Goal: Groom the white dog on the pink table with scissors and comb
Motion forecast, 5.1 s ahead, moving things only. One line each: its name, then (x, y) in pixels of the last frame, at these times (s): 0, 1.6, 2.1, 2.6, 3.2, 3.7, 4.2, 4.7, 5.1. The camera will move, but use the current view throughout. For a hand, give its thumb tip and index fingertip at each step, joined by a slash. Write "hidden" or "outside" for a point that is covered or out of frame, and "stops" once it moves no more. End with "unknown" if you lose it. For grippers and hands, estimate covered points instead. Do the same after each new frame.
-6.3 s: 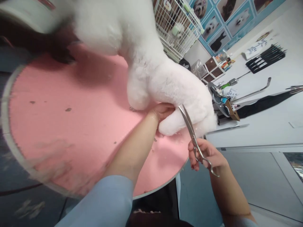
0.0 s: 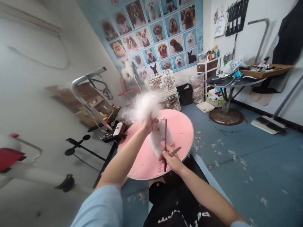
curved steel scissors: (172, 154) (185, 151) (159, 152) (155, 148) (155, 148) (156, 148) (157, 147) stops
purple grooming comb: (164, 144) (181, 154) (177, 153) stops
right hand: (163, 150)/(163, 153) (178, 154)/(178, 159) (150, 158)/(154, 152) (147, 154)/(149, 151) (147, 154)/(150, 150) (148, 154)/(150, 151) stops

